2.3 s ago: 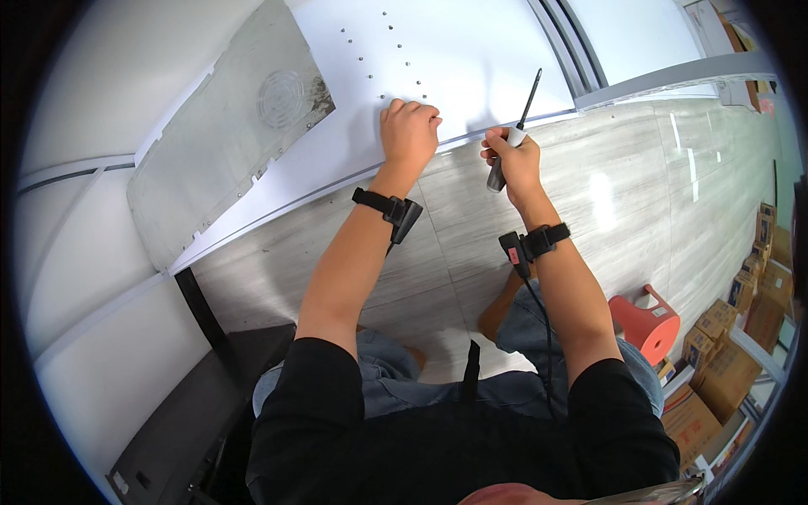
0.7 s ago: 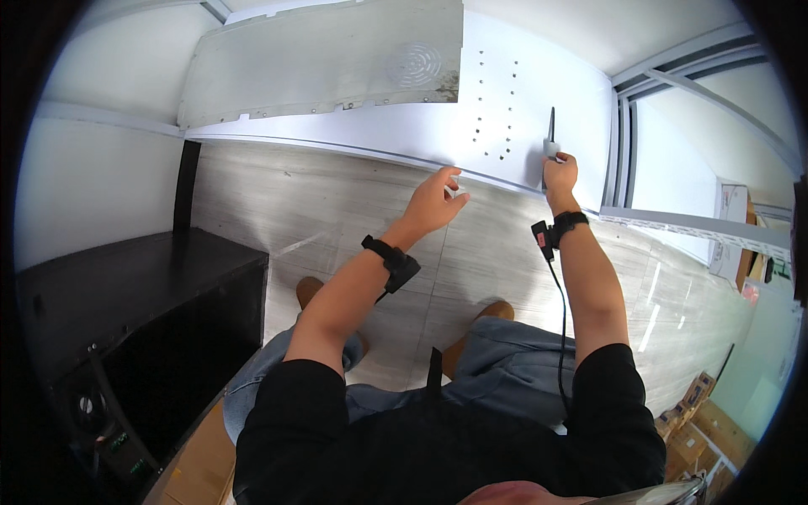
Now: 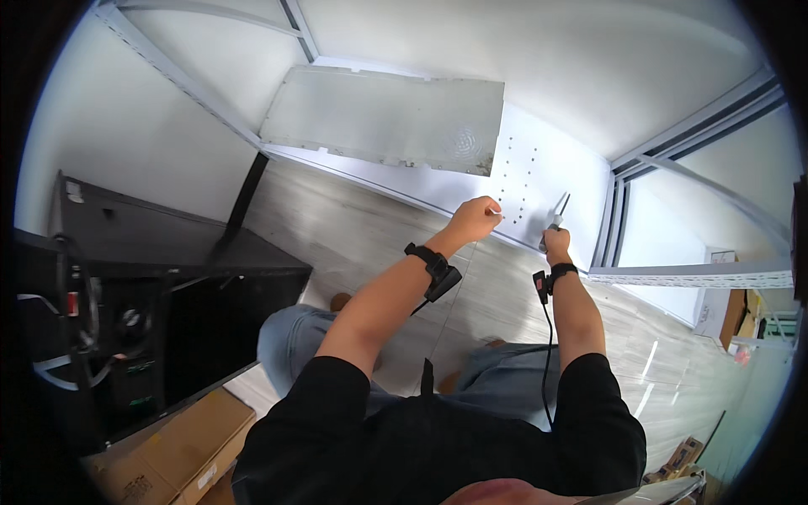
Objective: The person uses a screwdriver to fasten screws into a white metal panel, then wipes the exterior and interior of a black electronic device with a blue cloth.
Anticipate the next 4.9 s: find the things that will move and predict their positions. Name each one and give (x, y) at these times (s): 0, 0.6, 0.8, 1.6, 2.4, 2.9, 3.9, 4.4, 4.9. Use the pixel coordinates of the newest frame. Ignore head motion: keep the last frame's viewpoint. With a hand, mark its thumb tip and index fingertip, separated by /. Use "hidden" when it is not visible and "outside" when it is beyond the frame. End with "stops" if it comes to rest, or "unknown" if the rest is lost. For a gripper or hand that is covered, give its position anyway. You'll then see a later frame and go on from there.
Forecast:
gray-handled screwdriver: (555, 221) (682, 282) hidden hidden hidden hidden hidden hidden hidden
left hand: (501, 218)/(498, 213) (588, 337)/(572, 305) unknown
right hand: (542, 232)/(546, 231) (721, 348)/(708, 281) unknown

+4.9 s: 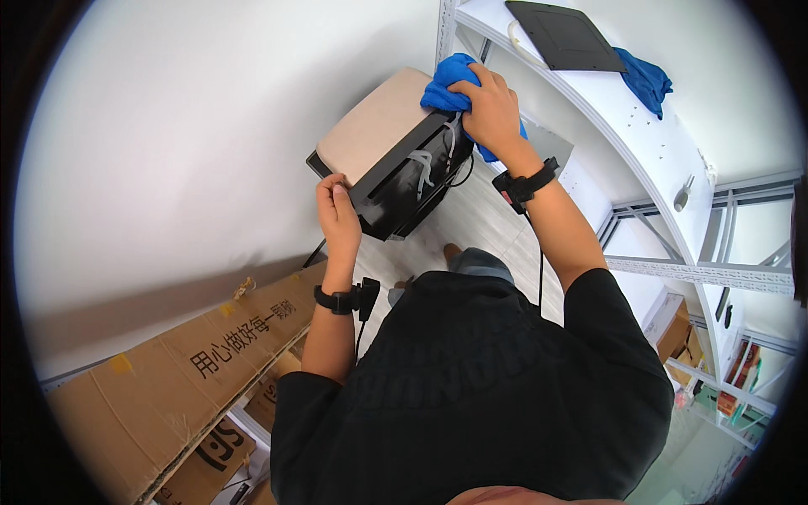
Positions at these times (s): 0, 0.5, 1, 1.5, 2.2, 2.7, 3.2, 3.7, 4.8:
bright blue cloth: (465, 97) (391, 167) (451, 108) (408, 103) (420, 88) (350, 182) (454, 81) (349, 201) (406, 198)
left hand: (338, 185)/(342, 176) (337, 188)/(338, 176) (339, 188)/(334, 173) (344, 190)/(335, 174) (343, 189)/(331, 172) (342, 198)/(341, 184) (339, 199)/(328, 176) (339, 195)/(325, 181) (348, 178)/(345, 175)
right hand: (472, 108)/(454, 89) (392, 189)/(369, 178) (465, 120)/(439, 104) (398, 118)/(397, 91) (415, 92)/(405, 66) (356, 193)/(336, 174) (454, 91)/(455, 58) (357, 214)/(329, 192) (409, 202)/(385, 179)

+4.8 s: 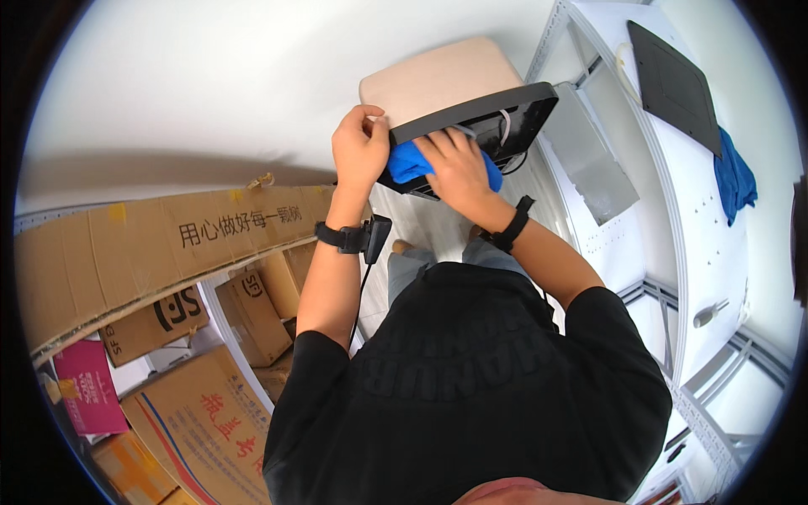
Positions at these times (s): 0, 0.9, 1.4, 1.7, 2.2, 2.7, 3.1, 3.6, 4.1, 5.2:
bright blue cloth: (432, 163) (456, 152) (426, 165) (453, 156) (448, 176) (511, 153) (471, 162) (475, 144) (474, 135) (469, 140)
left hand: (380, 121)/(380, 116) (382, 120)/(381, 119) (377, 118)/(377, 117) (381, 121)/(380, 120) (376, 119)/(373, 119) (458, 178)/(459, 147) (452, 165)/(456, 121) (431, 164)/(429, 134) (428, 159)/(427, 133) (432, 156)/(426, 129)
right hand: (434, 168)/(416, 136) (465, 155)/(450, 123) (431, 163)/(414, 134) (458, 154)/(444, 126) (454, 184)/(431, 155) (529, 173)/(523, 131) (486, 176)/(474, 134) (478, 150)/(483, 112) (485, 138)/(483, 108) (477, 141)/(472, 114)

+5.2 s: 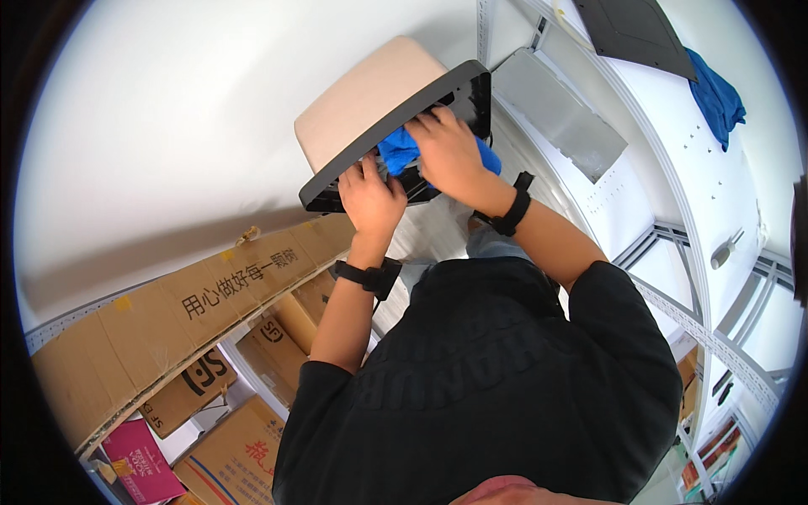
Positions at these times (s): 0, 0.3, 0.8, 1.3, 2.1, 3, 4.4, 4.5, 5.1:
bright blue cloth: (417, 149) (420, 149) (420, 151) (426, 147) (422, 159) (471, 124) (480, 129) (480, 127) (478, 138)
left hand: (388, 174)/(372, 150) (388, 173)/(369, 148) (387, 172)/(369, 145) (392, 176)/(371, 144) (392, 180)/(371, 139) (419, 129)/(415, 101) (444, 115)/(447, 85) (444, 114)/(446, 85) (454, 116)/(450, 86)
right hand: (426, 147)/(412, 122) (420, 146)/(414, 124) (423, 147)/(413, 124) (432, 144)/(419, 119) (438, 162)/(418, 131) (485, 138)/(486, 96) stops

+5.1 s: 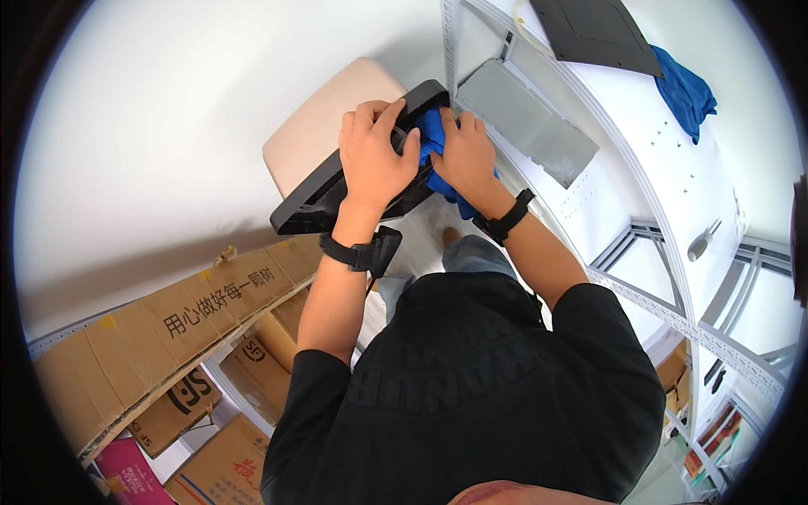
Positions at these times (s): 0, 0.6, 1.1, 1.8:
bright blue cloth: (438, 151) (444, 164) (350, 236) (340, 240)
left hand: (410, 132)/(404, 103) (401, 133)/(398, 107) (279, 208)/(282, 197) (275, 205)/(288, 194)
right hand: (439, 153)/(445, 110) (448, 164)/(446, 126) (367, 233)/(330, 211) (345, 239)/(315, 216)

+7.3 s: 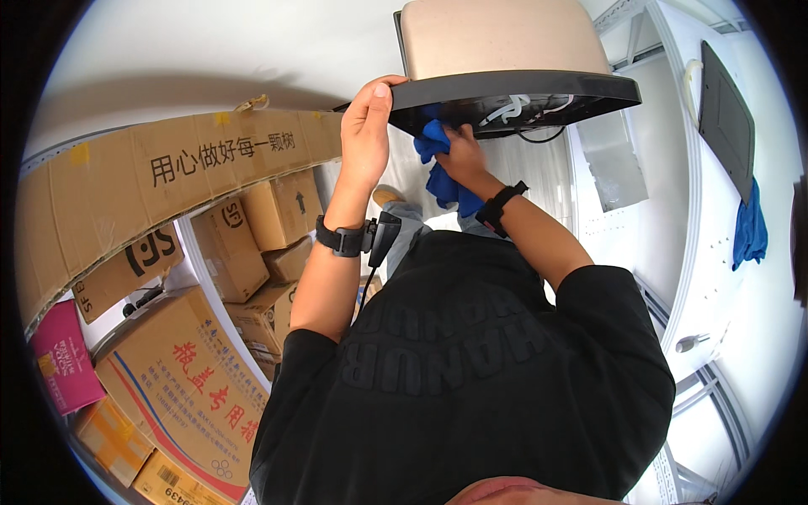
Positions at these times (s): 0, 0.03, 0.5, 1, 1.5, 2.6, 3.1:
bright blue cloth: (442, 162) (441, 162) (473, 151) (473, 154) (490, 155) (485, 154) (494, 162)
left hand: (381, 84)/(404, 85) (382, 84)/(405, 85) (378, 82)/(401, 83) (374, 83)/(397, 81) (368, 84)/(374, 74) (460, 145)/(462, 118) (456, 146)/(461, 123)
right hand: (440, 157)/(442, 126) (439, 157)/(441, 126) (473, 155)/(479, 122) (469, 154)/(475, 120) (492, 162)/(489, 127) (485, 160)/(490, 125) (496, 167)/(497, 130)

